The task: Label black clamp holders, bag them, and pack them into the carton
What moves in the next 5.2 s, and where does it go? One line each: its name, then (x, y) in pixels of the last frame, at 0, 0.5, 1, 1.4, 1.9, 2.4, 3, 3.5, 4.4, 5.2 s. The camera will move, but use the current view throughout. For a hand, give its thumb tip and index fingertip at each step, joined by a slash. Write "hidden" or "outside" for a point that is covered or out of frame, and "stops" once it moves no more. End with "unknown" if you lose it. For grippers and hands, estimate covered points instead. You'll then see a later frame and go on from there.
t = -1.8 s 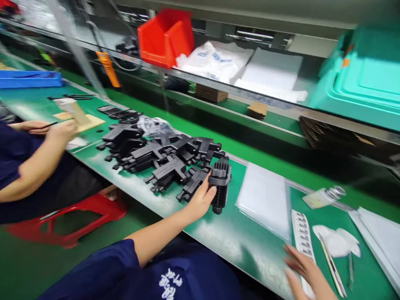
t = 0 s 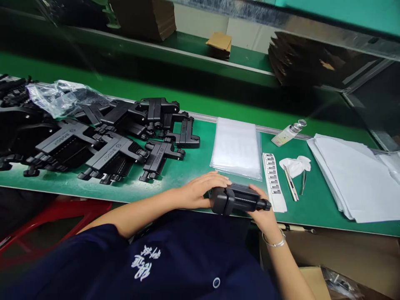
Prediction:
black clamp holder: (236, 201) (231, 195) (225, 193) (230, 201) (226, 182) (230, 181) (227, 174) (233, 196) (230, 190) (223, 180)
left hand: (219, 205)/(228, 191) (221, 196)/(218, 179) (211, 183)/(213, 172) (210, 217)/(221, 201) (207, 166)/(214, 163) (216, 171)/(218, 164) (209, 153)/(215, 158) (233, 172)/(240, 170) (215, 169)/(220, 184) (210, 185)/(205, 160)
right hand: (242, 206)/(246, 187) (245, 210)/(238, 201) (254, 208)/(249, 194) (254, 191)/(245, 197) (246, 186)/(242, 183) (251, 182)/(248, 191) (243, 193)/(250, 173) (244, 188)/(231, 188) (256, 193)/(251, 189) (301, 184)/(304, 178)

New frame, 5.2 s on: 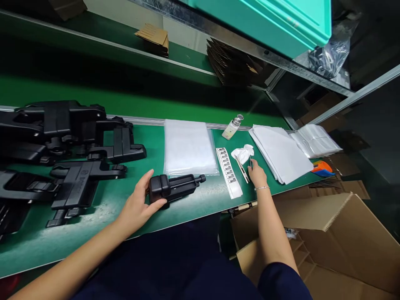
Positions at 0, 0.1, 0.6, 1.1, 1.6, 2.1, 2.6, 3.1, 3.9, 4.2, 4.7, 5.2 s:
black clamp holder: (174, 187) (176, 190) (175, 193) (177, 193) (174, 191) (173, 192) (171, 192) (171, 187) (175, 190) (180, 188) (180, 190) (196, 193)
metal tweezers: (251, 162) (251, 163) (261, 158) (259, 158) (212, 187) (192, 204) (199, 196) (204, 186) (215, 183) (253, 166) (246, 167) (246, 167)
white wiping cloth: (242, 153) (242, 153) (242, 153) (242, 154) (196, 181) (195, 178) (193, 176) (197, 177) (198, 182) (237, 164) (247, 154) (248, 156)
left hand: (162, 197)/(151, 170) (163, 199)/(153, 173) (169, 203)/(166, 177) (171, 202)/(170, 184) (167, 202)/(155, 183) (175, 204)/(164, 186) (176, 203)/(165, 186) (171, 199)/(158, 179) (172, 203)/(162, 181) (170, 200)/(160, 178) (160, 179)/(162, 171) (180, 183)/(190, 187)
right hand: (249, 168)/(250, 162) (249, 168)/(248, 164) (264, 158)/(260, 159) (264, 154)/(263, 156) (218, 185)/(214, 186) (194, 211)/(184, 205) (202, 198)/(194, 193) (213, 181)/(206, 183) (217, 178)/(213, 168) (257, 165)/(256, 157) (250, 172)/(247, 161) (220, 188)/(220, 170)

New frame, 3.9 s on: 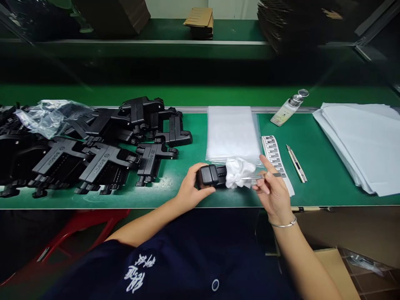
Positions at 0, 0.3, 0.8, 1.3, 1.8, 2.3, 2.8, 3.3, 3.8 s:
black clamp holder: (217, 176) (222, 175) (221, 177) (237, 183) (238, 185) (213, 176) (228, 169) (222, 167) (222, 167)
metal tweezers: (261, 177) (321, 162) (304, 160) stops
white wiping cloth: (240, 172) (292, 157) (308, 145) stops
barcode label strip: (276, 160) (276, 160) (276, 160) (276, 160) (276, 160) (278, 165) (291, 182) (278, 187) (275, 179)
small barcode label: hidden hidden hidden hidden hidden hidden hidden (287, 188) (296, 187)
left hand: (214, 188)/(205, 166) (212, 185)/(204, 163) (204, 163)/(206, 156) (221, 171)/(231, 176) (221, 173)/(228, 179) (213, 163)/(223, 158) (229, 165)/(231, 150) (273, 182)/(274, 179) (272, 182)/(272, 176)
right hand: (264, 171)/(259, 159) (330, 161)/(329, 150) (311, 170)/(308, 155) (267, 183)/(269, 163) (269, 186)/(272, 164) (277, 178)/(289, 177) (284, 181)/(277, 177) (285, 188)/(281, 183) (299, 197)/(297, 186)

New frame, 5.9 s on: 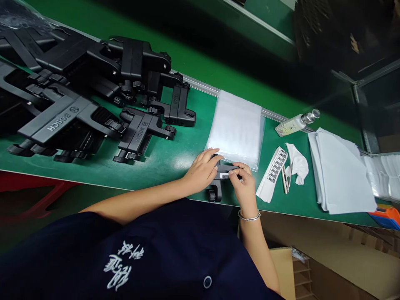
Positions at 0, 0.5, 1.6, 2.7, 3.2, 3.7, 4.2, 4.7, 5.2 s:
black clamp holder: (222, 177) (222, 177) (222, 178) (225, 180) (276, 202) (288, 210) (288, 209) (256, 207) (236, 192)
small barcode label: (226, 175) (226, 175) (224, 176) (225, 180) (272, 204) (282, 211) (287, 213) (261, 200) (240, 190)
clear plastic bag: hidden hidden hidden (243, 134) (237, 138) (221, 167) (227, 142) (227, 157) (215, 161)
left hand: (214, 167)/(223, 159) (214, 167)/(223, 159) (216, 174)/(224, 168) (230, 140)/(231, 140) (233, 146)/(231, 148) (227, 198)/(235, 189) (241, 169)/(249, 159) (232, 170)/(227, 173) (237, 170)/(227, 175)
right hand: (231, 172)/(229, 177) (230, 172)/(229, 177) (229, 172)/(228, 177) (232, 187)/(235, 174) (275, 214)/(294, 209) (286, 220)/(304, 216) (290, 227)/(306, 221) (269, 216)/(263, 207) (246, 201)/(246, 193)

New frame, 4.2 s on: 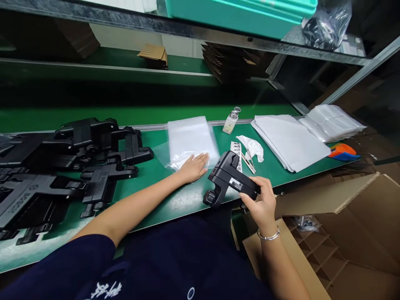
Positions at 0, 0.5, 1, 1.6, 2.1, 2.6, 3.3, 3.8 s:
black clamp holder: (231, 179) (214, 192) (200, 191) (219, 183) (224, 182) (193, 170) (179, 174) (181, 197)
small barcode label: (236, 183) (218, 186) (204, 187) (221, 193) hidden hidden hidden hidden
clear plastic bag: (182, 157) (184, 167) (167, 173) (177, 164) (195, 179) (189, 167) (200, 175) (193, 191)
left hand: (204, 172)/(209, 162) (192, 175)/(192, 180) (187, 171)/(184, 180) (193, 182)/(194, 190) (235, 216)/(231, 223) (221, 195)/(219, 200) (206, 195)/(215, 180) (189, 189)/(195, 176)
right hand: (242, 192)/(250, 181) (225, 193)/(224, 191) (210, 193)/(211, 187) (218, 201)/(229, 189) (229, 209)/(226, 209) (215, 183)/(213, 172) (190, 191)/(188, 180) (236, 169)/(241, 155)

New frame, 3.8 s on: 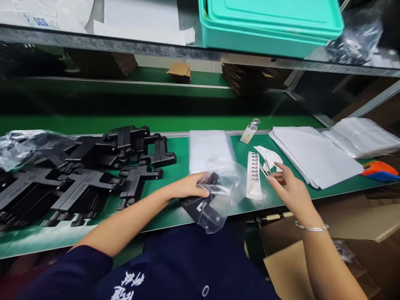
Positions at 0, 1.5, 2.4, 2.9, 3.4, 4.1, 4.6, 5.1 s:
black clamp holder: (204, 203) (367, 281) (356, 281) (343, 273) (353, 268) (355, 270) hidden hidden
clear plastic bag: (216, 198) (368, 280) (355, 279) (342, 267) (350, 265) (353, 267) hidden hidden
left hand: (213, 196)/(216, 184) (241, 214)/(247, 209) (245, 211)/(248, 207) (246, 211)/(249, 207) (245, 210)/(249, 207) (246, 211)/(247, 206) stops
right hand: (258, 181)/(262, 167) (395, 285)/(394, 284) (374, 279)/(372, 281) (342, 257)/(347, 259) (361, 256)/(362, 259) (369, 263)/(369, 264) unknown

